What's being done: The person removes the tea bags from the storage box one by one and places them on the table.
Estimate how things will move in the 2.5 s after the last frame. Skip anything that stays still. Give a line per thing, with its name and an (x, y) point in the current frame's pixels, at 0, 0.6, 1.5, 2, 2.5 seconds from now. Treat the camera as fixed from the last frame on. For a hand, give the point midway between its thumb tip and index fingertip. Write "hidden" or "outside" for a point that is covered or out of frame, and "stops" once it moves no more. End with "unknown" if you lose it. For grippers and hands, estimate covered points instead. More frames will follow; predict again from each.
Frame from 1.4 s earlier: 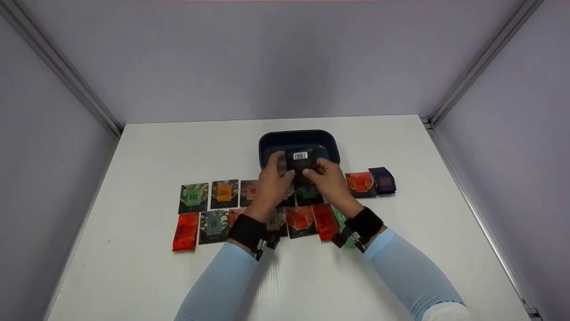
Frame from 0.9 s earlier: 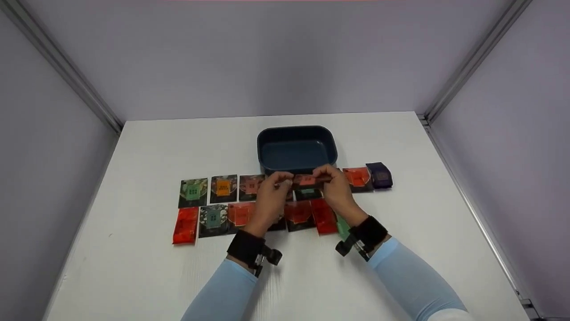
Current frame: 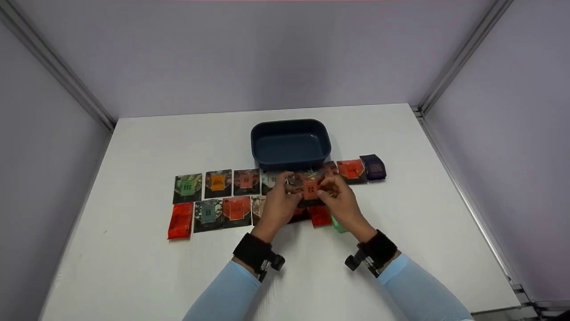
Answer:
dark tea bag with a red-orange label: (309, 189) (366, 189) (362, 200) hidden hidden
left hand: (296, 182) (332, 210) (336, 215) (294, 166) (270, 149)
right hand: (319, 187) (373, 188) (372, 197) (330, 159) (277, 159)

